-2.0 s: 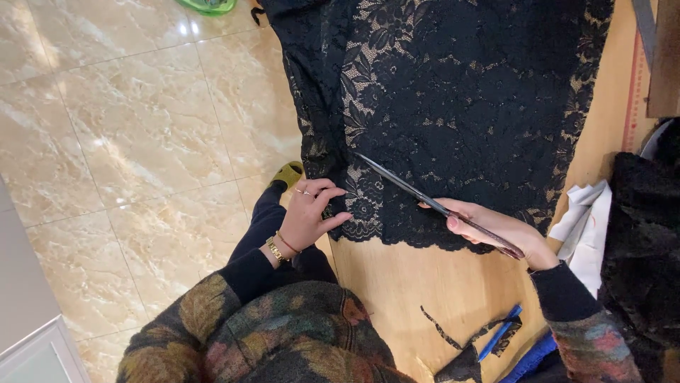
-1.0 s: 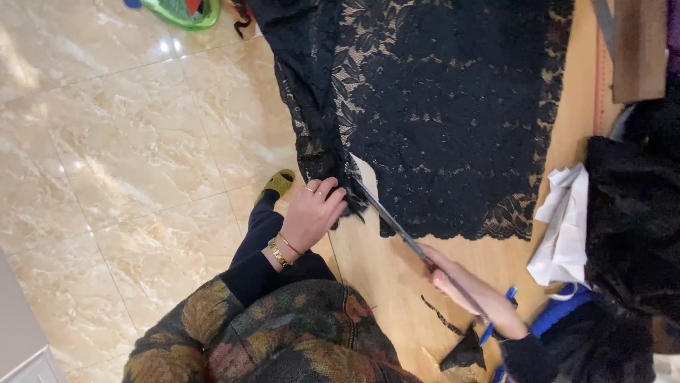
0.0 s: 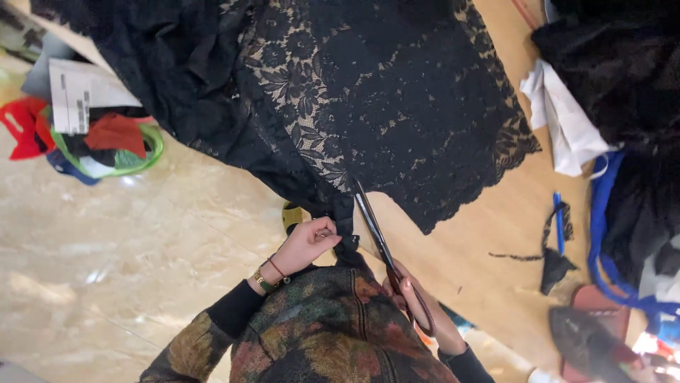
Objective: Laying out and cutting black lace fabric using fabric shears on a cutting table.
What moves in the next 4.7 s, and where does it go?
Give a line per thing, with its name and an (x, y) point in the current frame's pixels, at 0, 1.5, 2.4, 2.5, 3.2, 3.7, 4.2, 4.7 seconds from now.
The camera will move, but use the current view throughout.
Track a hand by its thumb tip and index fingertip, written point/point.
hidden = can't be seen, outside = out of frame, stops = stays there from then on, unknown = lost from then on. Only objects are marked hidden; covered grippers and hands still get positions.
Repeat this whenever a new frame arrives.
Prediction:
large fabric shears: (389, 262) (364, 227) (358, 187) (356, 180) (348, 150) (340, 126) (334, 105) (330, 90)
black lace fabric: (319, 96) (284, 79) (289, 63) (291, 62) (292, 58) (295, 57) (292, 53) (289, 51)
left hand: (341, 238)/(333, 242) (326, 244)/(320, 242) (325, 246)/(327, 242) (325, 246)/(324, 243) (325, 247)/(323, 244) (326, 246)/(326, 243) (330, 241)/(314, 240) (330, 241)/(312, 239)
right hand: (401, 275)/(373, 258) (370, 221)/(356, 241) (359, 176)/(353, 209) (355, 168)/(348, 202) (347, 142)/(336, 165) (342, 114)/(329, 144) (336, 90)/(317, 124) (332, 71)/(315, 110)

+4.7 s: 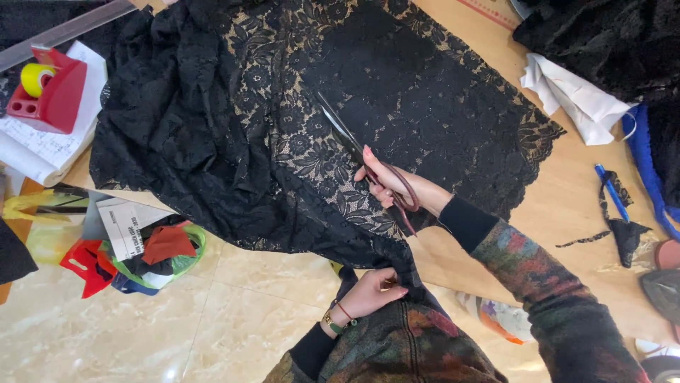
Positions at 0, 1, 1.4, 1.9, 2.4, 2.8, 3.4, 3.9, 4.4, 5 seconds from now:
large fabric shears: (365, 162) (354, 142) (347, 133) (346, 128) (378, 153) (473, 244) (584, 257) (616, 243) (639, 237) (634, 229)
black lace fabric: (303, 128) (307, 126) (307, 127) (307, 128) (307, 124) (308, 111) (302, 114) stops
left hand: (407, 289)/(391, 293) (407, 289)/(391, 294) (408, 289)/(390, 294) (407, 289)/(391, 293) (344, 247)/(344, 237) (287, 159)/(258, 143) (436, 224)/(426, 198) (510, 233)/(511, 209) (534, 198)/(526, 178) (532, 201)/(529, 180)
right hand: (364, 148)/(356, 181) (348, 128)/(349, 161) (342, 121)/(344, 155) (339, 118)/(345, 151) (383, 144)/(368, 174) (495, 237)/(459, 267) (619, 258)/(564, 254) (652, 234)/(592, 252) outside/(634, 273) (661, 220)/(621, 249)

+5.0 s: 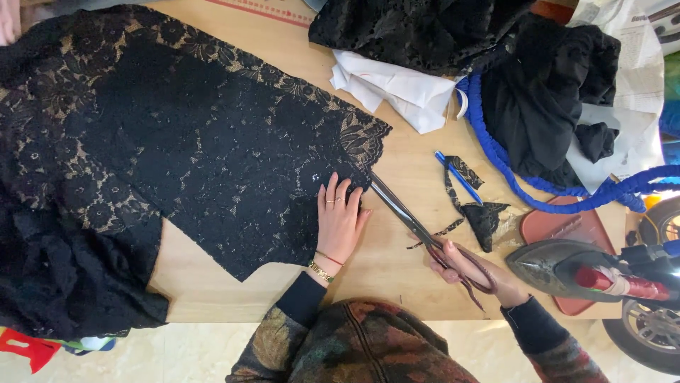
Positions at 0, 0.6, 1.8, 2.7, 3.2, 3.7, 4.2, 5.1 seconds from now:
large fabric shears: (428, 240) (428, 240) (411, 228) (390, 218) (377, 214) (358, 213) (346, 219) (325, 209)
black lace fabric: (143, 165) (143, 165) (143, 165) (143, 165) (143, 165) (149, 142) (151, 136) (145, 135)
left hand: (369, 211)/(361, 190) (369, 212)/(361, 191) (251, 280)/(239, 274) (243, 281)/(239, 272) (312, 152)/(323, 139) (327, 130)/(338, 121) stops
right hand: (444, 229)/(424, 262) (430, 240)/(409, 231) (411, 234)/(391, 228) (385, 224)/(373, 218) (374, 214)/(365, 212) (358, 209)/(348, 224) (350, 216)/(333, 225) (329, 200)/(305, 212)

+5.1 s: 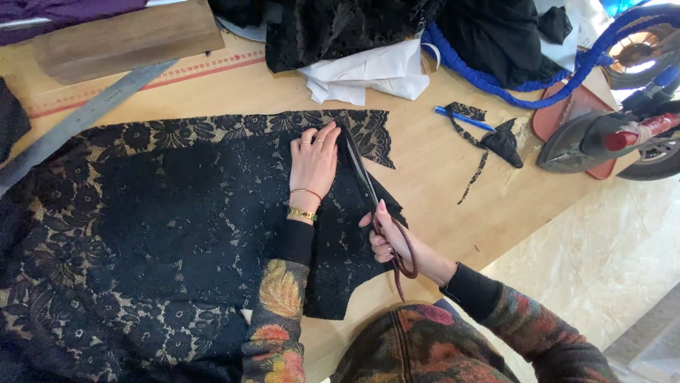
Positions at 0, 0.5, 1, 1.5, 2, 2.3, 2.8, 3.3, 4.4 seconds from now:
large fabric shears: (378, 211) (368, 199) (375, 199) (423, 160) (410, 108) (402, 101) (403, 103) (377, 111) (379, 110)
black lace fabric: (165, 245) (163, 241) (165, 246) (159, 266) (177, 287) stops
left hand: (334, 145)/(338, 130) (332, 145)/(336, 126) (333, 145)/(336, 127) (332, 145)/(332, 134) (377, 256)/(363, 244) (367, 296)/(340, 289) stops
right hand: (380, 201)/(360, 224) (368, 191)/(353, 212) (377, 191)/(359, 211) (425, 148)/(434, 186) (426, 109)/(434, 120) (421, 94)/(400, 119) (413, 95)/(393, 120) (389, 108)/(374, 129) (383, 116)/(388, 125)

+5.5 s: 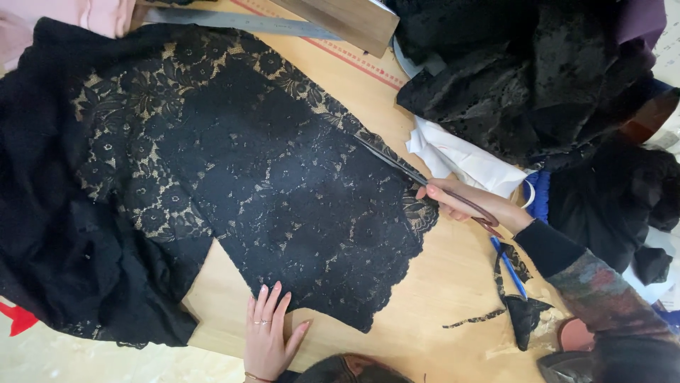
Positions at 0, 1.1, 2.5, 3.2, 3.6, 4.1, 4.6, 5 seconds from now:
large fabric shears: (427, 183) (387, 157) (346, 132) (326, 120) (328, 120) (324, 115) (313, 111) (310, 109)
left hand: (307, 324)/(290, 295) (307, 325)/(286, 298) (275, 319)/(262, 294) stops
right hand: (426, 190)/(417, 201) (386, 163)/(379, 172) (340, 131)/(342, 152) (318, 119)/(327, 144) (320, 118)/(336, 137) (321, 119)/(329, 131) (307, 110)/(312, 133) (300, 104)/(311, 130)

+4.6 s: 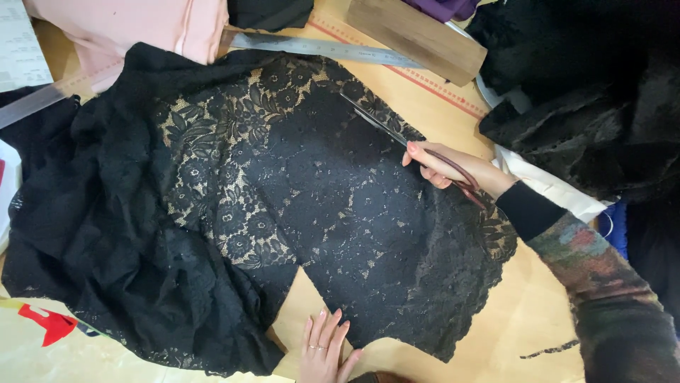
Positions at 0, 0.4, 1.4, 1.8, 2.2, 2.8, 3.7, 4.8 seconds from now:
large fabric shears: (412, 147) (407, 144) (402, 138) (397, 139) (398, 139) (430, 248) (304, 348) (169, 242)
black lace fabric: (253, 207) (253, 207) (253, 207) (253, 207) (253, 207) (253, 207) (236, 179) (252, 143)
left hand: (362, 350)/(348, 324) (363, 351)/(349, 325) (366, 350)/(352, 322) (368, 352)/(353, 323) (367, 353)/(353, 325) (354, 336)/(344, 320) (135, 192)/(132, 173) (200, 172)/(205, 171)
right hand: (409, 146)/(407, 167) (402, 140)/(401, 162) (400, 140)/(395, 159) (393, 141)/(396, 160) (396, 143)/(393, 161) (456, 258)/(416, 258) (322, 365)/(293, 341) (185, 242)/(160, 233)

